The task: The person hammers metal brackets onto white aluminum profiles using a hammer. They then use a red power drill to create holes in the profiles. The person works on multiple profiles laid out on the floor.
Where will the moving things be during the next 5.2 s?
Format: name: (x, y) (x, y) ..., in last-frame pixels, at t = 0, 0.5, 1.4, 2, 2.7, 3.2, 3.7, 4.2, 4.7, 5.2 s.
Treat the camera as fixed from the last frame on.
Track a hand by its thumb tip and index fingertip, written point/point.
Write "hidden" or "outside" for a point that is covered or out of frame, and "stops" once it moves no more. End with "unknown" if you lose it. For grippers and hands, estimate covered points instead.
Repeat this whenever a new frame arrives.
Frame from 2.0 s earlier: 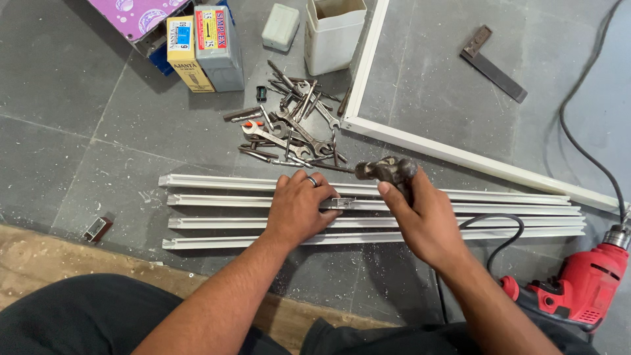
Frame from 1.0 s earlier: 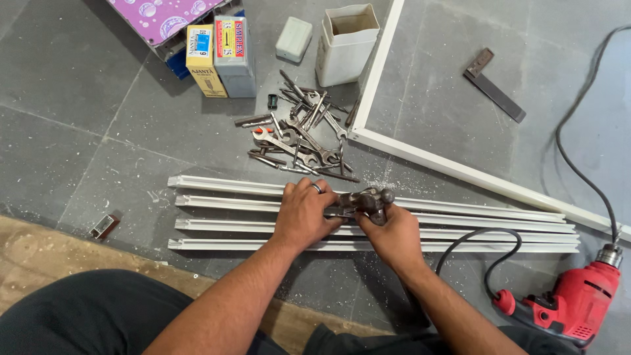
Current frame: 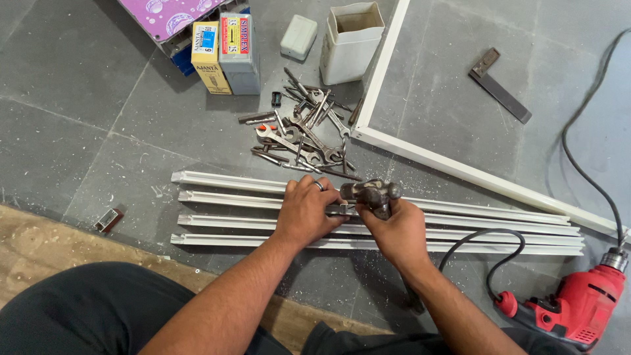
ball-peen hammer with steel handle: (383, 210) (398, 202) (429, 195) (378, 217) (407, 188) (461, 190) (450, 188) (447, 189) (444, 189) (429, 186)
small metal bracket: (342, 209) (345, 209) (345, 209) (343, 211) (350, 205) (343, 184) stops
thin metal nail: hidden hidden hidden hidden hidden (419, 182) (412, 180) (408, 183) (406, 183) (389, 184)
left hand: (345, 222)/(338, 204) (344, 221)/(341, 204) (344, 220)/(340, 205) (345, 220)/(339, 199) (349, 219)/(344, 203) (342, 195)/(337, 177) stops
right hand: (361, 208)/(366, 208) (372, 200)/(380, 207) (408, 199)/(419, 205) (355, 221)/(371, 214) (378, 189)/(392, 192) (429, 183)/(436, 195) (421, 181)/(428, 193) (419, 184)/(425, 195) (417, 184)/(424, 196) (400, 185)/(409, 191)

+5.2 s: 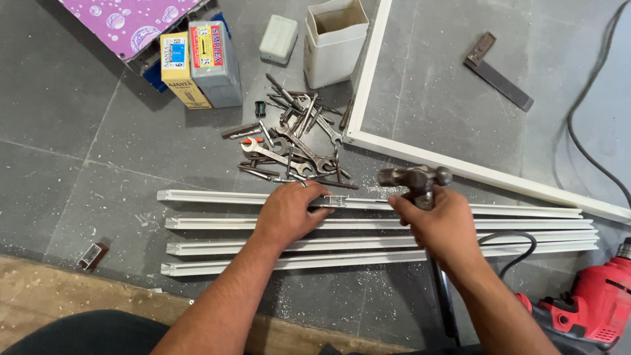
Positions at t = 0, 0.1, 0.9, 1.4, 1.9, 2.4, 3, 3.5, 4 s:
ball-peen hammer with steel handle: (425, 202) (409, 199) (385, 196) (376, 197) (371, 197) (389, 197) (389, 206) (358, 202) (362, 202)
thin metal nail: (382, 201) (369, 201) (345, 199) (339, 202) (336, 203) hidden hidden hidden hidden
right hand: (394, 202)/(404, 207) (379, 199)/(390, 204) (355, 194)/(368, 201) (347, 197)/(363, 208) (344, 200)/(360, 209) (367, 191)/(383, 213) (372, 213)/(394, 220) (341, 208)/(356, 208) (337, 203)/(349, 199)

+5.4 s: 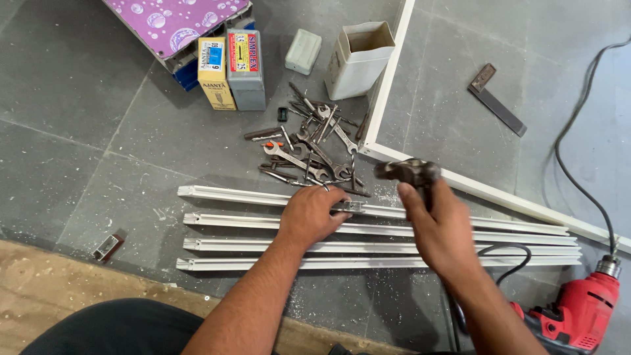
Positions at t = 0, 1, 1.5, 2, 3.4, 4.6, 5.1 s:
ball-peen hammer with steel handle: (422, 187) (369, 189) (390, 181) (413, 237) (404, 240) (388, 204) (205, 145)
small metal bracket: (350, 207) (347, 201) (360, 186) (370, 196) (360, 191) (302, 149) hidden
left hand: (347, 216)/(343, 200) (355, 211)/(349, 191) (370, 197)/(365, 181) (371, 209)/(361, 190) (365, 206)/(354, 191) (303, 163)/(290, 141) (345, 173)/(313, 133)
right hand: (407, 188)/(414, 202) (357, 199)/(372, 199) (370, 183)/(384, 188) (387, 188)/(398, 196) (372, 192)/(389, 194) (349, 171)/(355, 145) (149, 156)/(145, 153)

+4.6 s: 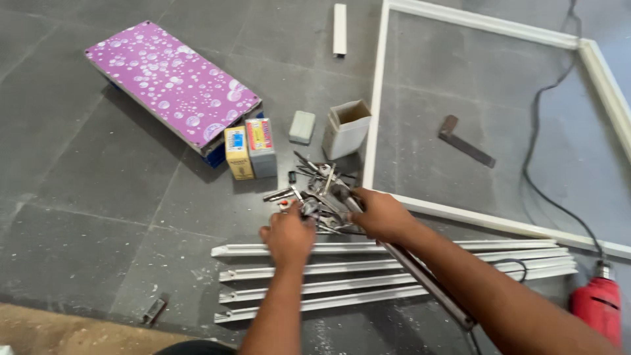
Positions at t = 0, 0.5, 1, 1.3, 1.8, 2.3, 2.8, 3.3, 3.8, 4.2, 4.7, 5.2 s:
ball-peen hammer with steel handle: (389, 247) (218, 216) (211, 228) stops
red power drill: (597, 308) (597, 308) (597, 308) (530, 275) outside (587, 291) (511, 278) (474, 247) (516, 257) (516, 282) (501, 289) (493, 293)
white aluminum profile: (385, 247) (385, 247) (328, 225) (330, 237) (372, 252) (383, 260) stops
white aluminum profile: (392, 265) (392, 265) (337, 241) (334, 246) (377, 263) (389, 270) stops
white aluminum profile: (396, 280) (396, 280) (342, 253) (337, 255) (381, 272) (393, 279) stops
white aluminum profile: (399, 293) (399, 293) (345, 265) (339, 262) (385, 280) (399, 288) stops
left hand: (311, 221)/(298, 205) (348, 224)/(316, 195) (345, 271)/(326, 204) (327, 273)/(328, 227) (365, 294)/(368, 244) (355, 299)/(355, 254) (368, 296)/(357, 251) (370, 267)/(369, 256) (370, 269)/(370, 264) (378, 302)/(374, 251) (367, 297)/(359, 251) (370, 301)/(358, 253)
right hand: (351, 221)/(351, 199) (181, 235)/(176, 233) (420, 158)/(430, 144) (557, 280)/(570, 279) outside outside (541, 321)/(511, 261) (478, 283)/(473, 232) (518, 282)/(515, 242) (533, 313)/(501, 261) (540, 322)/(496, 270) (527, 322)/(495, 276)

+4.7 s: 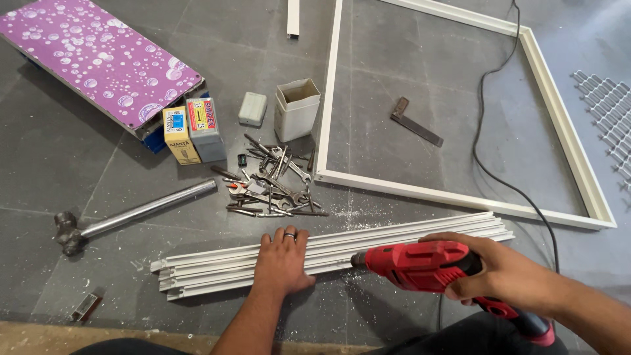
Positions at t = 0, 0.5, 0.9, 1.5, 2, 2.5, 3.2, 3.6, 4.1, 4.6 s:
red power drill: (422, 266) (416, 271) (400, 273) (370, 273) (383, 270) (381, 271) (392, 268) (380, 275) (376, 268) (363, 264)
right hand: (457, 295)/(424, 248) (446, 295)/(424, 253) (405, 300)/(408, 255) (422, 291)/(362, 253) (435, 287)/(367, 265) (441, 292)/(374, 252) (428, 306)/(385, 249) (429, 294)/(364, 255) (436, 272)/(358, 273) (402, 274)/(341, 259)

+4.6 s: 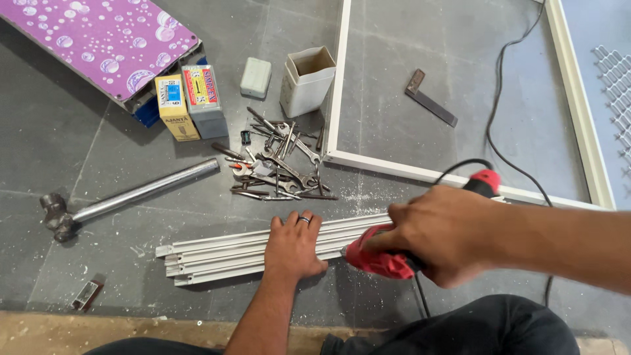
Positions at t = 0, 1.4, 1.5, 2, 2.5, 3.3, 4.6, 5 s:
red power drill: (392, 253) (411, 251) (402, 250) (408, 270) (421, 250) (387, 267) (411, 232) (365, 255)
right hand: (430, 265)/(364, 245) (452, 273)/(383, 229) (449, 263)/(395, 233) (451, 303)/(400, 252) (448, 278)/(427, 230) (418, 293)/(379, 255) (426, 257)/(390, 214) (389, 272)/(368, 254)

